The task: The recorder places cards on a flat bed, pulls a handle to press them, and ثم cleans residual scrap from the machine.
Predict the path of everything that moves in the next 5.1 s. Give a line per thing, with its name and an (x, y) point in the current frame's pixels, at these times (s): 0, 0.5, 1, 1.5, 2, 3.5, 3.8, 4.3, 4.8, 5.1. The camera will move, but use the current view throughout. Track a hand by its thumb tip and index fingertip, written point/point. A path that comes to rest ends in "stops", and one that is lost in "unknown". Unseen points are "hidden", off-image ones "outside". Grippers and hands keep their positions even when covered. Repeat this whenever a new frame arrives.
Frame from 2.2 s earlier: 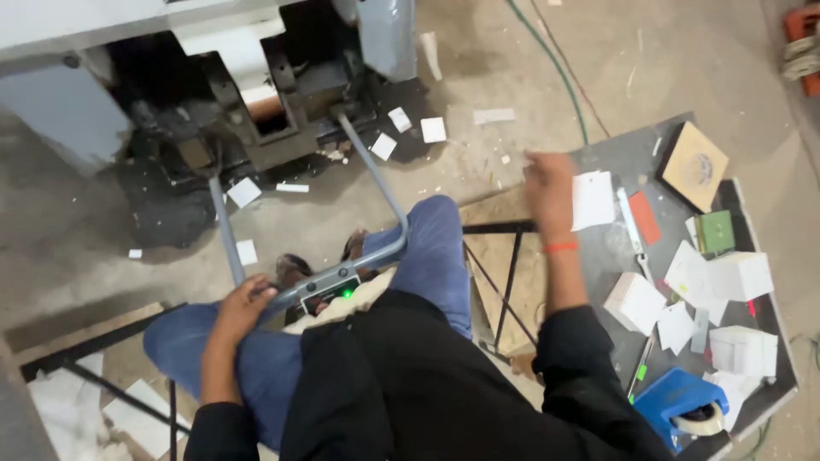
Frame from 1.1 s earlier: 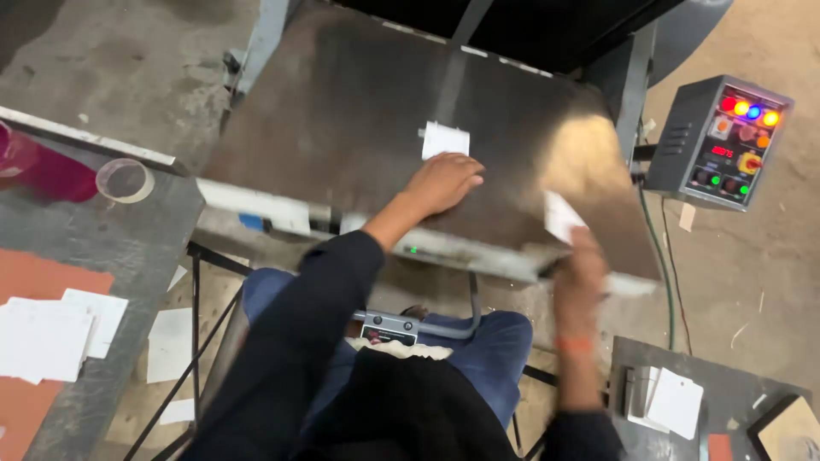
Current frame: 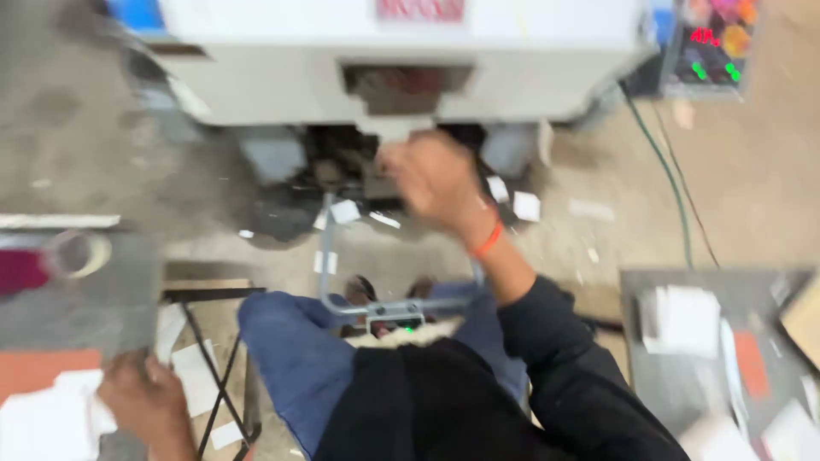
white card: hidden hidden hidden (382, 144) (261, 304) (60, 418) (60, 418) (60, 418) hidden hidden
white card: (691, 320) (683, 310) (683, 315) (493, 179) (377, 150) hidden (377, 31) (368, 255) (25, 433) (36, 414)
white card: hidden hidden hidden (669, 317) (669, 317) (690, 300) (729, 276) (375, 179) (373, 88) hidden
left hand: (153, 369)/(140, 366) (357, 317)/(354, 308) (359, 296)/(361, 285) (418, 161)/(398, 131) (251, 328)/(250, 299) (356, 289)/(355, 283) (417, 270)/(422, 258) (404, 294)/(382, 235) (63, 443)/(50, 436) (113, 403)/(78, 415)
right hand: (396, 168)/(386, 163) (654, 309)/(683, 329) (686, 328)/(684, 333) (517, 213)/(510, 189) (393, 173)/(380, 158) (675, 308)/(677, 320) (723, 303)/(714, 291) (395, 204)/(381, 183) (374, 104)/(389, 101) (386, 135)/(385, 122)

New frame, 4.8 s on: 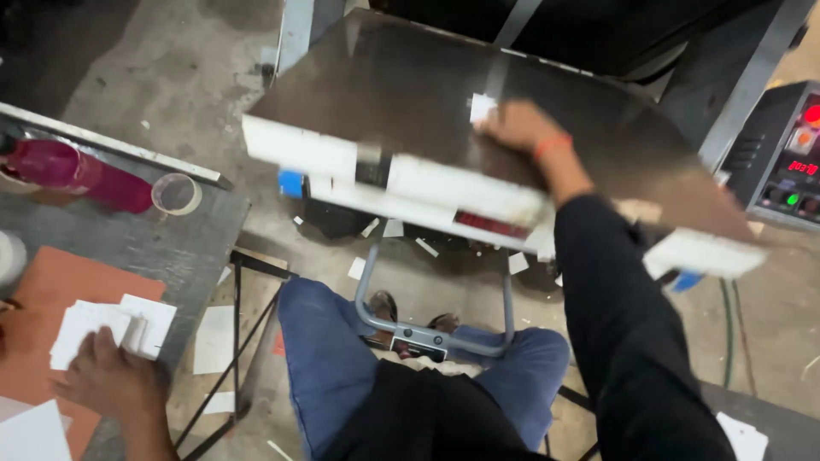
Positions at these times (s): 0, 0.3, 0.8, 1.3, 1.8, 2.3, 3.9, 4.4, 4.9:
white card: (97, 333) (109, 319) (110, 331) (111, 343) (111, 343) (111, 343) hidden hidden hidden
white card: (484, 110) hidden hidden hidden (482, 170) (314, 287) (97, 336) stops
white card: (743, 438) (743, 438) (730, 413) (728, 407) (574, 230) (466, 178) hidden (472, 184) (222, 279)
white card: hidden hidden hidden hidden (730, 424) (730, 424) (737, 393) (550, 230) (473, 158)
left hand: (116, 351)/(108, 341) (164, 328)/(133, 330) (387, 312)/(386, 299) (399, 296)/(403, 287) (511, 196)/(495, 167) (305, 304)/(313, 284) outside (496, 228)/(482, 183) (232, 308)/(223, 283)
right hand: (477, 124)/(490, 125) (506, 163)/(509, 151) (690, 408)/(724, 430) (722, 422)/(721, 429) (582, 264)/(582, 234) (477, 202)/(464, 182) (728, 417)/(729, 424) (556, 268)/(556, 240) (484, 182)/(469, 165)

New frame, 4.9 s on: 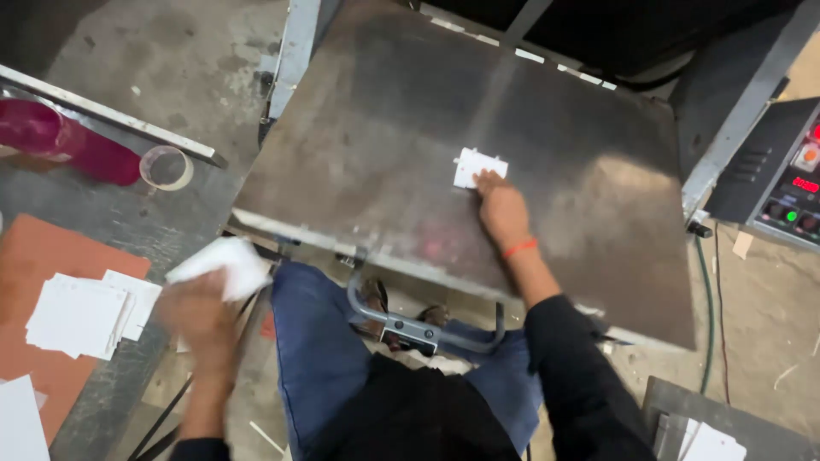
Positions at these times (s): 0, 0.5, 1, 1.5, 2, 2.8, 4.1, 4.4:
white card: (220, 268) (108, 312) (108, 312) (108, 312) (108, 312) hidden hidden hidden
white card: (480, 169) hidden hidden hidden (482, 174) (100, 317) (115, 314) (115, 314)
white card: (715, 446) (715, 446) (734, 451) (723, 435) (565, 230) (512, 104) hidden (523, 121)
white card: hidden hidden hidden hidden outside outside outside (745, 352)
left hand: (228, 298)/(221, 271) (201, 293)/(184, 283) (392, 327)/(392, 315) (406, 304)/(410, 294) (510, 207)/(506, 176) (112, 347)/(101, 330) (412, 316)/(417, 307) (520, 266)/(526, 259)
right hand: (489, 194)/(476, 176) (500, 193)/(495, 172) (708, 439)/(727, 457) (719, 446)/(717, 456) (567, 274)/(571, 243) (506, 104)/(526, 105) outside (739, 396)/(738, 373)

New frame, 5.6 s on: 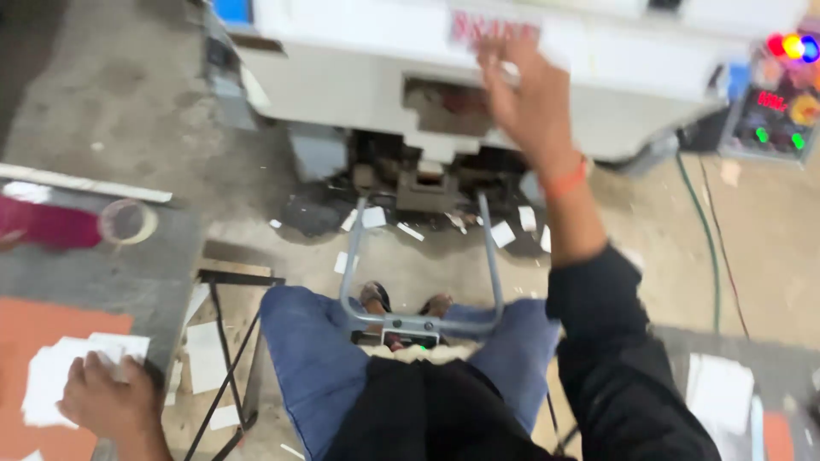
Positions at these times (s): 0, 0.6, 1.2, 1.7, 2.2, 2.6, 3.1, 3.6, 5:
white card: (79, 371) (86, 362) (92, 353) (92, 353) hidden hidden hidden hidden hidden
white card: hidden hidden hidden (425, 245) (79, 328) (91, 344) (96, 355) (101, 368) hidden
white card: (721, 394) (733, 363) (750, 364) (439, 189) (430, 93) hidden hidden hidden (86, 360)
left hand: (140, 364)/(111, 364) (380, 304)/(378, 290) (414, 303)/(418, 291) (446, 261)/(436, 205) (131, 344)/(110, 341) (120, 364)/(96, 379) (359, 298)/(355, 282) (402, 289)/(409, 278) (148, 360)/(116, 358)
right hand: (488, 64)/(483, 48) (685, 365)/(729, 378) (761, 387)/(755, 377) (459, 208)/(447, 189) (437, 106)/(448, 101) (492, 112)/(490, 100) (667, 353)/(700, 368) (735, 371)/(734, 363) (469, 35)/(475, 29)

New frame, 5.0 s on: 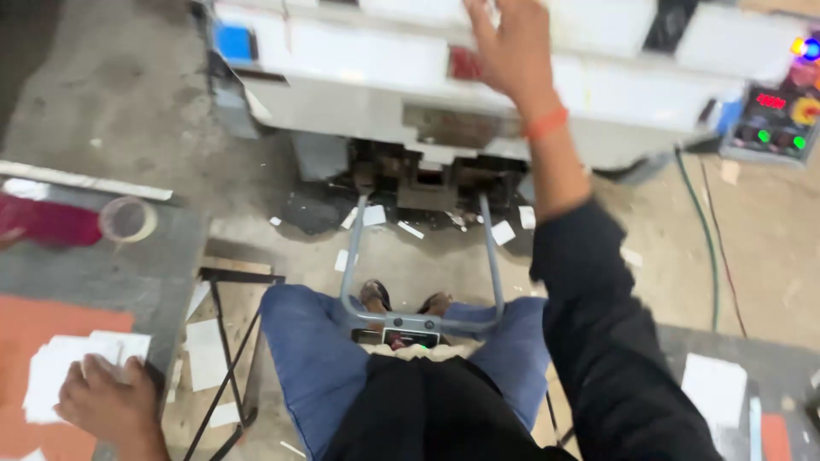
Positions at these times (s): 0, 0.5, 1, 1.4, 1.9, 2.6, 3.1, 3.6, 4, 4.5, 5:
white card: hidden hidden hidden (451, 95) (380, 294) (100, 364) (93, 364) (86, 364) (86, 364) (86, 364) hidden
white card: (715, 391) (716, 343) (718, 364) (690, 251) (429, 179) hidden hidden hidden (444, 114) (356, 279) (88, 382)
white card: hidden hidden hidden (711, 376) (711, 376) (711, 376) (731, 365) (718, 346) (641, 225) (429, 169) (449, 27)
left hand: (142, 365)/(109, 364) (375, 304)/(375, 289) (387, 293)/(388, 282) (486, 220)/(486, 209) (374, 322)/(385, 288) (153, 365)/(130, 364) (393, 305)/(394, 288) (400, 293)/(401, 282) (480, 198)/(485, 183) (349, 299)/(360, 276) (125, 391)/(91, 392)
right hand: (457, 37)/(464, 31) (691, 335)/(713, 336) (709, 380)/(710, 380) (701, 285)/(699, 265) (436, 206)/(428, 186) (472, 164)/(463, 149) (702, 362)/(737, 378) (712, 361)/(712, 363) (655, 265)/(657, 241) (439, 192)/(429, 171) (449, 26)/(467, 11)

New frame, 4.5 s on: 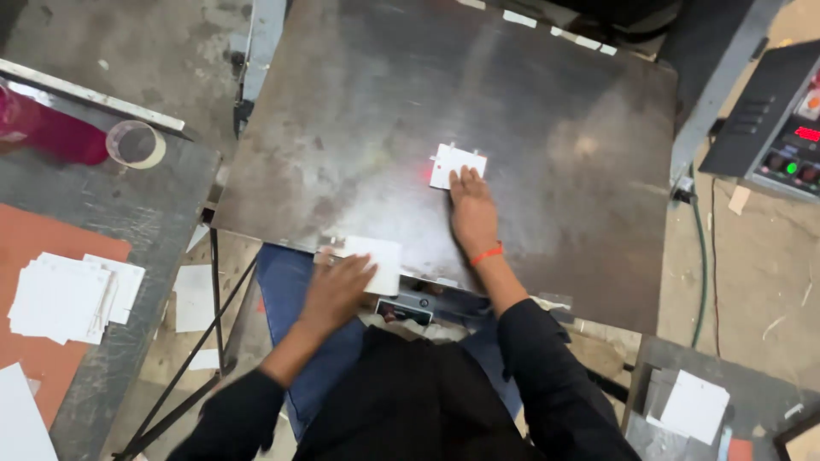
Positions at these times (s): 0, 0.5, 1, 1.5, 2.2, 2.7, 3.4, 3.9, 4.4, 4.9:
white card: (368, 264) (78, 319) hidden hidden (70, 316) (70, 316) hidden hidden hidden hidden
white card: (457, 169) (509, 33) hidden hidden (489, 166) (302, 260) (78, 324) stops
white card: (694, 407) (694, 407) (694, 407) (709, 418) (569, 212) (474, 160) hidden hidden hidden (447, 220)
white card: hidden hidden hidden hidden (701, 420) (701, 420) (701, 420) (629, 347) (553, 270) (478, 195)
left hand: (354, 283)/(369, 262) (111, 336)/(77, 331) (345, 279)/(340, 263) (383, 285)/(382, 277) (507, 201)/(508, 184) (273, 280)/(279, 261) (274, 272)/(270, 258) (393, 313)/(391, 307) (497, 250)/(494, 245) (462, 280)/(458, 217)
right hand: (460, 194)/(455, 172) (507, 33)/(526, 21) (609, 338)/(615, 327) (675, 411)/(692, 439) (567, 243)/(569, 215) (481, 185)/(467, 163) (642, 308)/(640, 295) unknown

